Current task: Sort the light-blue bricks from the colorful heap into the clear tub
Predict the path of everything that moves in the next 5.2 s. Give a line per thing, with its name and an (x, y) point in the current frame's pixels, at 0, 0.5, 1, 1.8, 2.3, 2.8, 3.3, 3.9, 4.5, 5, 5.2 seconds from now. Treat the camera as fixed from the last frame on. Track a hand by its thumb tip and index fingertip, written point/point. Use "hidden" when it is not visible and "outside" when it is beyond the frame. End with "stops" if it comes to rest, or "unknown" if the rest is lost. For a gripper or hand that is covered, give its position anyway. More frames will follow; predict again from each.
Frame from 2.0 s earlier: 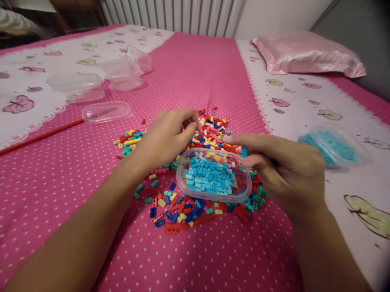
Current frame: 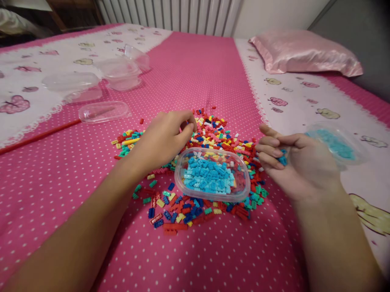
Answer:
handful of light-blue bricks: (283, 157) (273, 150) (273, 150) (286, 154) (277, 161) (261, 144) (279, 157) (275, 147) (278, 151) (279, 154) (287, 149)
right hand: (273, 134)/(264, 131) (241, 137)/(247, 148) (285, 115)/(245, 133) (276, 123)/(290, 119) (255, 141)/(250, 123) (248, 133)/(242, 144) (273, 128)/(279, 136) (284, 104)/(270, 135) (254, 128)/(233, 131) (283, 146)/(298, 136) (280, 138)/(294, 125)

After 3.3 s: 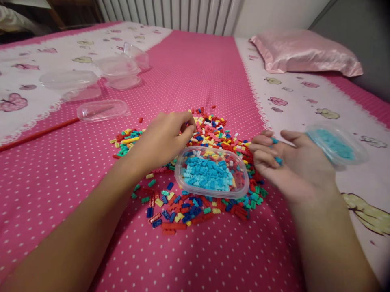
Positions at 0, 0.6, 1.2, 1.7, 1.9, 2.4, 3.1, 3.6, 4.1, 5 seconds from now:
handful of light-blue bricks: (278, 157) (274, 147) (277, 151) (278, 153) (286, 148) (269, 139) (307, 133) (294, 121) (289, 124) (281, 128)
right hand: (272, 127)/(278, 136) (284, 104)/(270, 134) (253, 128)/(232, 131) (283, 146)/(297, 136) (279, 138)/(293, 125) (281, 114)/(258, 139) (305, 120)/(289, 118) (294, 107)/(287, 134) (278, 134)/(260, 155) (266, 132)/(275, 123)

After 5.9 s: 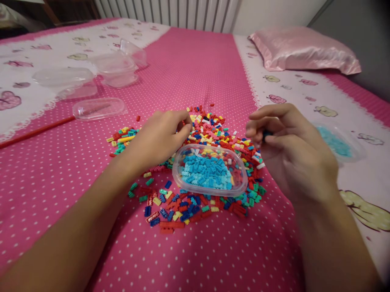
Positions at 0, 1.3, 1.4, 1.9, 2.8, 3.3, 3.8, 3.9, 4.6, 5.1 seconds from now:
handful of light-blue bricks: (266, 135) (273, 133) (266, 134) (229, 167) hidden hidden hidden hidden hidden hidden
left hand: (190, 127)/(189, 134) (190, 127)/(188, 135) (191, 127)/(188, 135) (191, 127)/(188, 135) (191, 124)/(186, 132) (192, 123)/(186, 133) (190, 126)/(184, 133) (190, 127)/(183, 134) (195, 126)/(185, 134) (206, 157)/(185, 165)
right hand: (258, 142)/(250, 122) (270, 141)/(281, 101) (259, 141)/(271, 106) (251, 149)/(243, 100) (257, 155)/(251, 147) (252, 153)/(249, 153) (250, 148)/(241, 146) (247, 147)/(241, 147) (295, 124)/(294, 118) (276, 116)/(277, 130)

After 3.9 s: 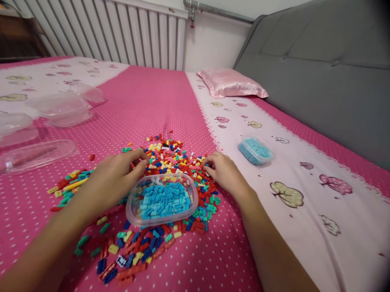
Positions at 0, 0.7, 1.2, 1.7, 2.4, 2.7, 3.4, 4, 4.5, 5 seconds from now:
clear tub of light-blue bricks: (163, 200) (163, 200) (164, 209) outside outside stops
handful of light-blue bricks: hidden (226, 159) hidden hidden hidden hidden (240, 210) (233, 209) (227, 209) (221, 209)
left hand: (148, 163)/(145, 169) (152, 162)/(146, 170) (160, 192)/(146, 202) outside/(114, 287) (111, 275)/(131, 265) (115, 270)/(121, 272) (161, 236)/(164, 230) (163, 242)/(160, 238) (149, 225)/(161, 217) (140, 218)/(147, 213)
right hand: (206, 168)/(201, 169) (228, 147)/(227, 143) (215, 142)/(219, 153) (221, 180)/(216, 179) (192, 220)/(195, 203) (207, 228)/(202, 203) (232, 199)/(230, 210) (213, 206)/(213, 205) (206, 222)/(204, 217) (222, 204)/(222, 205)

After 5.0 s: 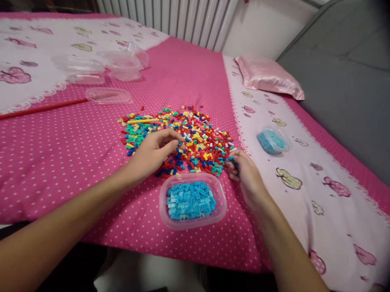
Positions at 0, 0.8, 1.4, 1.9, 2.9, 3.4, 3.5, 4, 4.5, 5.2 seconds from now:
handful of light-blue bricks: (232, 161) (236, 166) (239, 169) (240, 166) (235, 169) (233, 170) (234, 171) hidden hidden hidden
left hand: (181, 143)/(183, 144) (186, 170)/(185, 168) (168, 136)/(170, 141) (143, 120)/(149, 120) (124, 131)/(126, 129) (129, 143)/(122, 144) (125, 131)/(116, 137) (127, 120)/(122, 130) (138, 138)/(135, 134) (126, 121)/(124, 123)
right hand: (235, 157)/(234, 158) (246, 154)/(251, 153) (243, 155)/(242, 153) (243, 158)/(238, 147) (221, 168)/(222, 166) (221, 167)/(219, 165) (222, 166)/(219, 165) (222, 164)/(217, 165) stops

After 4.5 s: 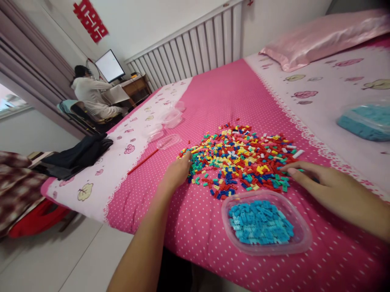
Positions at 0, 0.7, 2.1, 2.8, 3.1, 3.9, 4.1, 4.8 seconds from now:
handful of light-blue bricks: hidden hidden hidden hidden (183, 155) (175, 153) (174, 151) hidden
left hand: (193, 163)/(190, 161) (182, 153)/(181, 155) (201, 159)/(200, 156) (198, 161)/(196, 163) (185, 150)/(183, 155) (179, 147)/(175, 153) (177, 146)/(175, 149) (190, 153)/(190, 154)

